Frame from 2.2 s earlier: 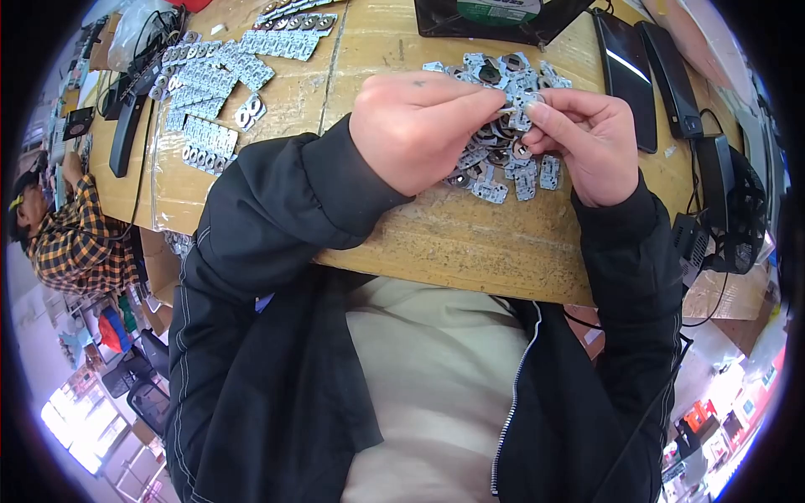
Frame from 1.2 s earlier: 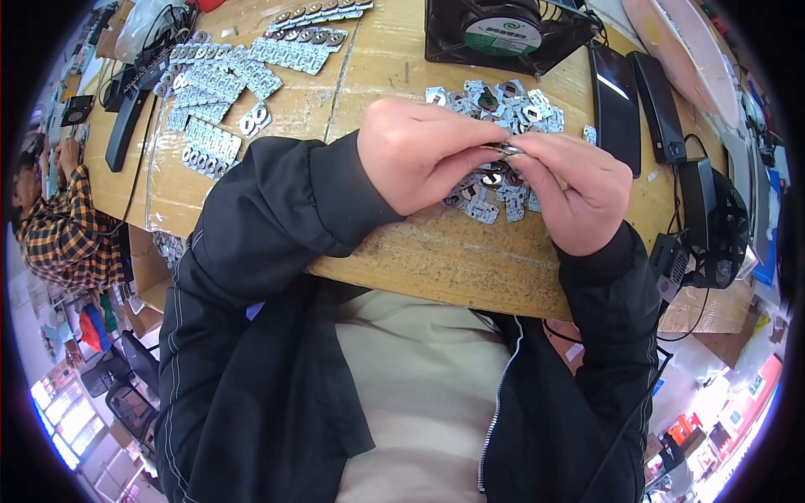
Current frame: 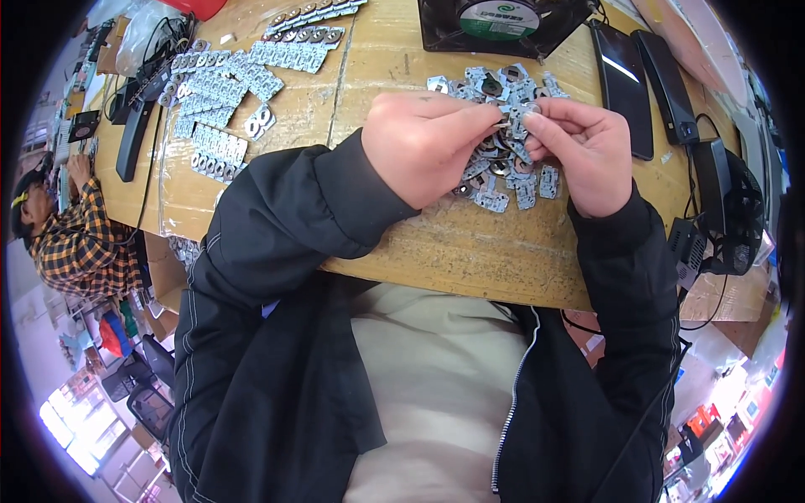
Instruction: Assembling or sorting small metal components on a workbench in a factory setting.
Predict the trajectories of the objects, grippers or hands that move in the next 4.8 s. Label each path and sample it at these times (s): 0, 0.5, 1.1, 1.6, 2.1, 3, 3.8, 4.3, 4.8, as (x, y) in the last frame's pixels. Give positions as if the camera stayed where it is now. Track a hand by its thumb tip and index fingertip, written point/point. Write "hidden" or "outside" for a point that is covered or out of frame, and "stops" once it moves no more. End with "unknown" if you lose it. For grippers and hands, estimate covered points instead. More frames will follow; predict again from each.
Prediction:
small metal clasp plate: (502, 123) (498, 119) (506, 125) (506, 125) (505, 123) (504, 128) (529, 108) (513, 126) (503, 135)
small round metal snap piece: (527, 114) (526, 116) (529, 114) (528, 115) (527, 115) (525, 119) (539, 120) (547, 121) (523, 131)
left hand: (480, 125)/(498, 110) (475, 123)/(496, 109) (473, 126)/(499, 114) (465, 129)/(498, 114) (465, 129)/(500, 113) (459, 133)/(498, 116) (506, 123)/(511, 108) (508, 144)/(512, 128) (493, 146)/(502, 129)
right hand: (528, 117)/(521, 106) (526, 123)/(520, 110) (531, 113)/(519, 107) (530, 118)/(518, 108) (530, 120)/(518, 110) (527, 121)/(516, 110) (560, 128)/(550, 128) (560, 130)/(547, 117) (533, 140)/(522, 125)

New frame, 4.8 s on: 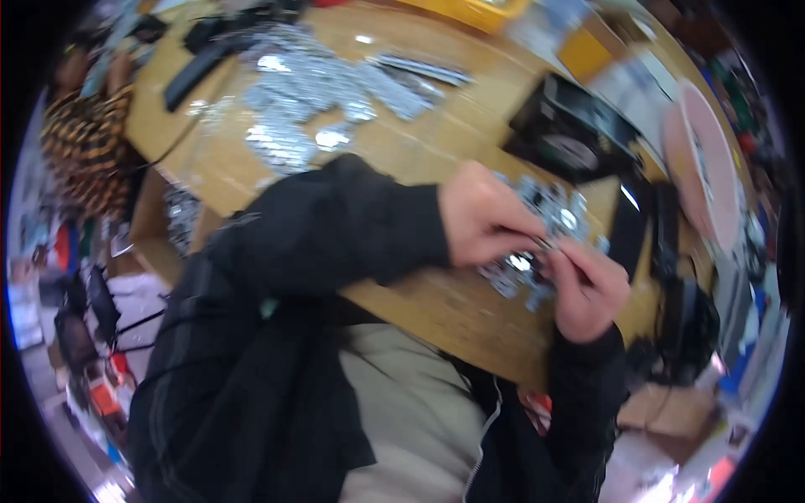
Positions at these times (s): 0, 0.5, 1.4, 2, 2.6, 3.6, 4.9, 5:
small metal clasp plate: (541, 243) (547, 234) (551, 224) (546, 227) (544, 220) (550, 237) (546, 230) (545, 229)
small round metal snap piece: (552, 244) (563, 236) (566, 229) (560, 226) (553, 236) (563, 232) (559, 225) (558, 223)
left hand: (530, 248)/(542, 238) (535, 243)/(545, 233) (531, 222)/(538, 217) (520, 218)/(547, 218) (531, 218)/(544, 210) (534, 240)/(549, 225) (532, 224)/(541, 215) (528, 222)/(541, 213)
right hand: (556, 252)/(553, 239) (560, 246)/(561, 230) (568, 239)/(572, 223) (559, 231)/(555, 218) (567, 237)/(559, 229) (558, 243)/(560, 222) (559, 232)/(558, 216) (557, 233)/(557, 214)

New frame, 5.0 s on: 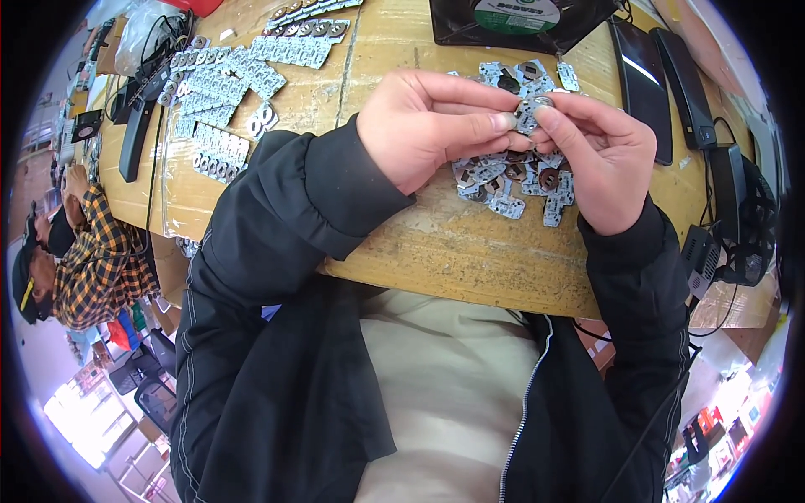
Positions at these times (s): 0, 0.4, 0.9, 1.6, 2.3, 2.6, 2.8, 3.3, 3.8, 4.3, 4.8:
small metal clasp plate: (526, 118) (522, 119) (521, 119) (520, 113) (523, 117) (523, 117) (522, 112) (517, 139) hidden hidden hidden
small round metal snap piece: (541, 106) (536, 107) (535, 107) (534, 103) (537, 110) (534, 107) (534, 102) (570, 78) (575, 90) (581, 90) (571, 107)
pair of metal clasp plates: (262, 121) (262, 121) (262, 121) (262, 121) (262, 121) (262, 121) (262, 121) (262, 121) (262, 121) (265, 128) (462, 105)
left hand: (497, 118)/(514, 100) (495, 118)/(511, 102) (490, 118)/(511, 106) (492, 110)/(512, 100) (497, 116)/(511, 107) (495, 114)/(509, 105) (496, 112)/(511, 102) (502, 159)/(511, 132) (204, 164)/(199, 128) (277, 134)/(270, 113) (475, 122)/(484, 97)
right hand: (543, 118)/(535, 95) (539, 119)/(531, 95) (537, 116)/(528, 96) (536, 110)/(529, 93) (537, 116)/(531, 99) (536, 114)/(528, 98) (537, 112)/(527, 95) (575, 88)/(570, 77) (579, 98)/(579, 83) (584, 97)/(585, 84) (577, 113)/(564, 95)

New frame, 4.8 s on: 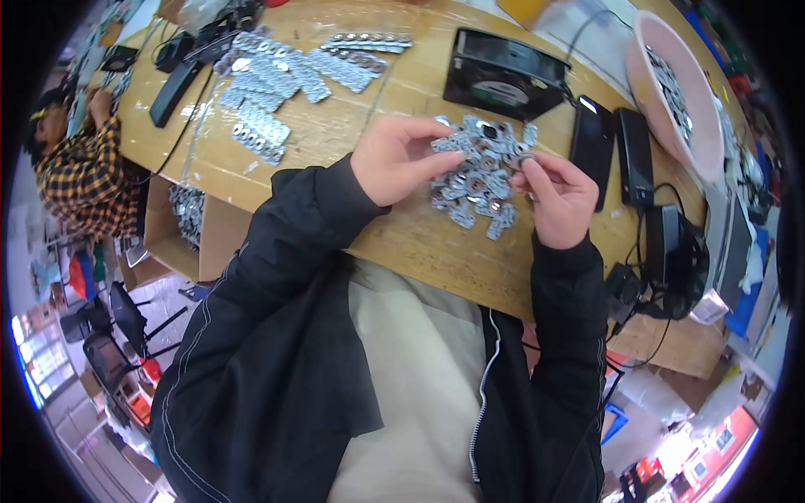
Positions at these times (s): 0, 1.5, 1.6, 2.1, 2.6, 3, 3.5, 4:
pair of metal clasp plates: (452, 146) (510, 153) (509, 151) (504, 150) (508, 148) (508, 173) (502, 162) (502, 168)
left hand: (457, 158)/(467, 143) (494, 155)/(505, 143) (494, 155)/(510, 141) (486, 153)/(506, 140) (491, 153)/(504, 141) (494, 178)/(506, 168) (491, 169)/(501, 160) (490, 167)/(501, 160)
right hand: (528, 165)/(524, 151) (537, 153)/(533, 142) (530, 154)/(526, 143) (522, 156)/(520, 144) (529, 155)/(527, 148) (522, 162)/(520, 168) (527, 171)/(525, 166) (517, 173)/(515, 166)

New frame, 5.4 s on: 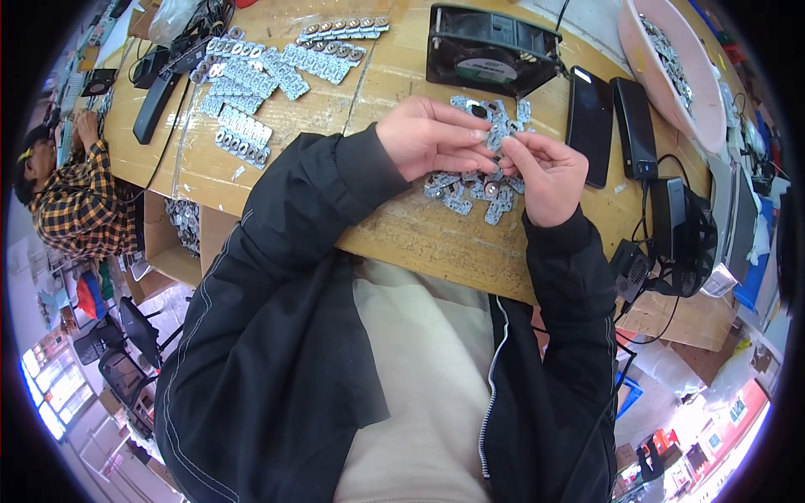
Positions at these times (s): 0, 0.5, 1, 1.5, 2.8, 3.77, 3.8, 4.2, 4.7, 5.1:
small round metal snap piece: (507, 140) (504, 141) (526, 131) (528, 125) (526, 125) (520, 125) (522, 126) (500, 144) (513, 147) (501, 145)
row of metal clasp plates: (241, 148) (241, 148) (241, 148) hidden (266, 143) (259, 123) stops
left hand: (473, 133)/(490, 128) (468, 132)/(484, 131) (450, 144)/(445, 130) (276, 133)/(267, 102) (249, 151)/(264, 131) (246, 112)/(244, 100) (256, 114)/(255, 98) (475, 145)/(483, 114) (456, 152)/(485, 126) (448, 153)/(484, 130)
right hand: (507, 144)/(506, 134) (505, 145)/(503, 138) (528, 135)/(527, 130) (527, 129)/(531, 129) (526, 130)/(528, 131) (522, 132)/(524, 128) (523, 130)/(525, 126) (509, 145)/(508, 136) (514, 152)/(510, 134) (505, 155)/(502, 139)

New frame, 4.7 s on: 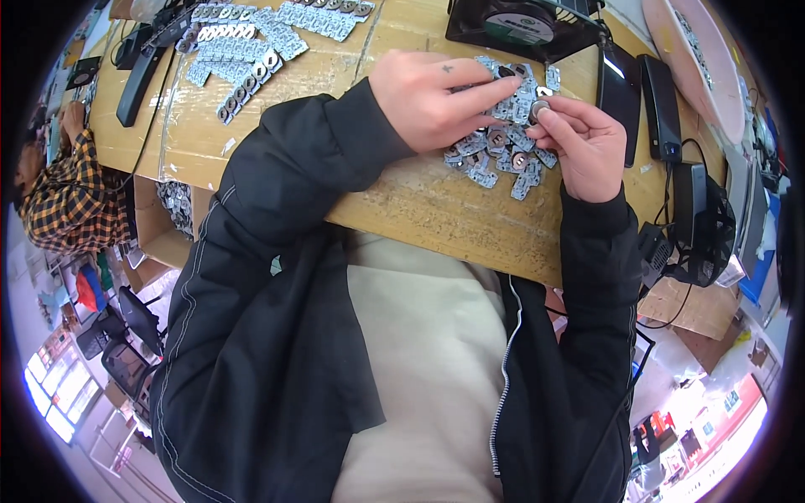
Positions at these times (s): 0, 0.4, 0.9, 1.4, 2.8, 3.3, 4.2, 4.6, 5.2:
small round metal snap piece: (540, 111) (527, 107) (542, 106) (542, 98) (554, 106) (564, 107) (545, 117) (533, 126) (537, 118)
small metal clasp plate: hidden (514, 112) (528, 112) (531, 97) (526, 96) (529, 105) (531, 123) (524, 136) (525, 128)
left hand: (477, 113)/(514, 84) (467, 113)/(513, 88) (518, 119)/(526, 88) (516, 112)/(521, 99) (512, 103)/(512, 91) (512, 113)/(515, 95) (514, 137)/(523, 126) (509, 143)/(526, 130) (503, 137)/(516, 126)
right hand: (541, 116)/(536, 96) (532, 118)/(528, 101) (547, 117)/(548, 105) (547, 113)/(548, 96) (559, 115)/(559, 105) (562, 112)/(549, 106) (548, 123)/(542, 106) (538, 134)/(535, 117) (536, 122)/(530, 104)

